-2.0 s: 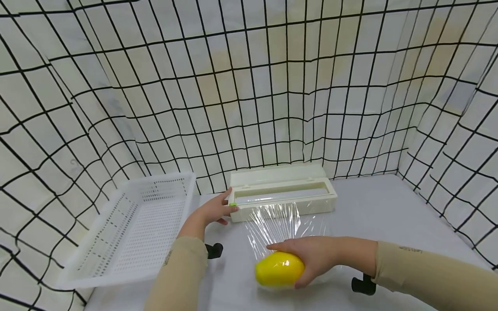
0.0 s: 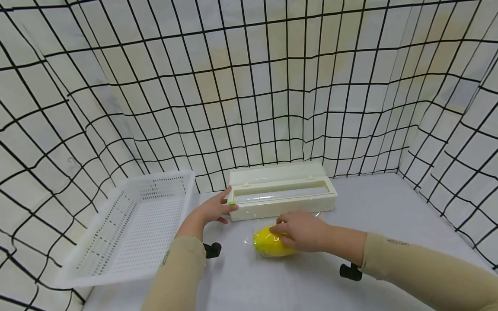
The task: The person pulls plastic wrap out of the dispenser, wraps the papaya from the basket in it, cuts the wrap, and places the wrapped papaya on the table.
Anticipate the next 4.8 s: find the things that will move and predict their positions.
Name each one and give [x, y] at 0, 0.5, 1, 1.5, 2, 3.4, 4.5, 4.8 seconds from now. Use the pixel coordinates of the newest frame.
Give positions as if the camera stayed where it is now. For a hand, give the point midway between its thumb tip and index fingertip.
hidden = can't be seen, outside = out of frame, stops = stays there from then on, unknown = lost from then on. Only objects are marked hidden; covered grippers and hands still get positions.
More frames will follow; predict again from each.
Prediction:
yellow papaya: [277, 242] [275, 235] [274, 222] [271, 167] [271, 177] [277, 243] stops
clear plastic wrap sheet: [279, 225] [272, 222] [276, 210] [272, 184] [272, 189] [281, 227] [279, 229] [277, 234]
right hand: [266, 234] [266, 236] [266, 221] [264, 168] [264, 179] [268, 241] [266, 238] [262, 227]

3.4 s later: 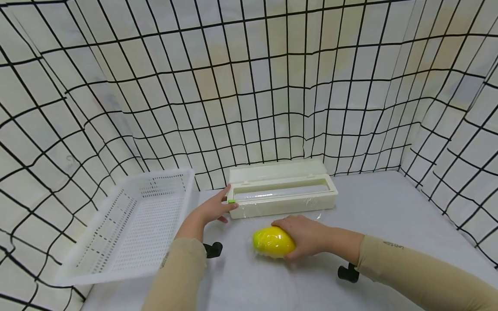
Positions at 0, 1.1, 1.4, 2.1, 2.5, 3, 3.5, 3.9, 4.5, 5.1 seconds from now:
green cutter slider: [232, 201] [232, 201] [232, 201] [232, 201] [230, 202] [233, 202] [235, 201] [240, 201] [254, 199] [283, 196]
right hand: [268, 240] [265, 237] [261, 225] [230, 198] [222, 201] [227, 201] [230, 201] [233, 200] [246, 199] [276, 196]

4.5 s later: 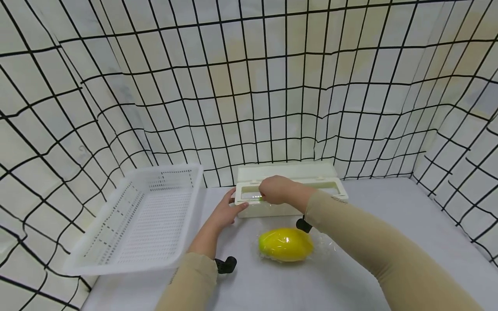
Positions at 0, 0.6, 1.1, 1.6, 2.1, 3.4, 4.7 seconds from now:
green cutter slider: [262, 199] [293, 197] [320, 195] [319, 196] hidden [344, 195] [344, 195]
left hand: [232, 194] [233, 194] [232, 194] [233, 194] [233, 194] [240, 202] [238, 211]
right hand: [255, 198] [285, 197] [311, 197] [313, 197] unknown

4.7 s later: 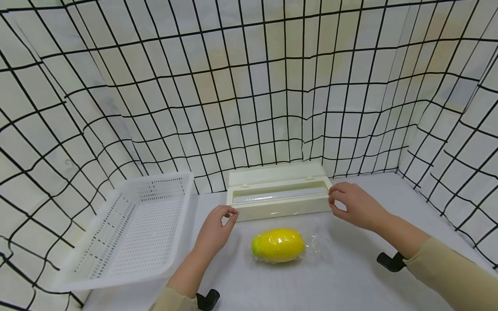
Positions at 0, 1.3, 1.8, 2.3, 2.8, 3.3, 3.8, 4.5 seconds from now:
yellow papaya: [279, 245] [279, 245] [279, 245] [279, 245] [279, 245] [278, 259] [280, 257] [280, 254]
clear plastic wrap sheet: [282, 233] [282, 249] [283, 252] [284, 254] [284, 254] [283, 255] [281, 252] [278, 252]
left hand: [228, 214] [228, 250] [228, 251] [226, 236] [247, 237] [250, 246] [254, 261] [260, 267]
right hand: [321, 206] [331, 247] [328, 251] [330, 245] [321, 265] [287, 272] [284, 248] [277, 237]

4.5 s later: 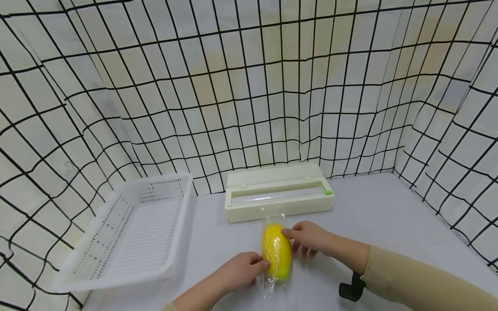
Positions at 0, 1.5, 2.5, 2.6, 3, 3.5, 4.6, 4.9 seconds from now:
yellow papaya: [277, 251] [278, 245] [275, 245] [275, 245] [275, 243] stops
clear plastic wrap sheet: [276, 251] [277, 246] [274, 245] [274, 244] [275, 241] stops
left hand: [258, 266] [257, 273] [261, 271] [261, 268] [263, 265] [263, 265] [258, 253] [261, 257]
right hand: [275, 236] [278, 277] [278, 276] [278, 273] [280, 267] [277, 268] [277, 259] [277, 263]

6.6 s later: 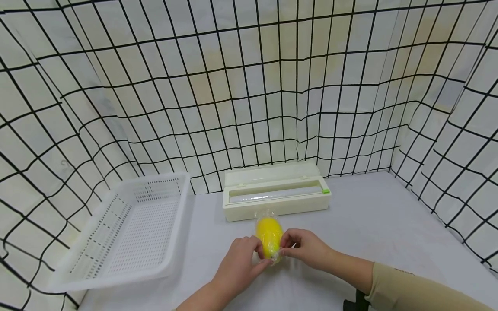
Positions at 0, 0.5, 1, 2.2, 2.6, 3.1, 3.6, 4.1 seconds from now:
left hand: [258, 257] [256, 242] [255, 247] [249, 245] [245, 235] [239, 227] [244, 220] [249, 230]
right hand: [270, 248] [270, 246] [266, 254] [272, 216] [269, 223] [268, 231] [271, 234] [273, 237]

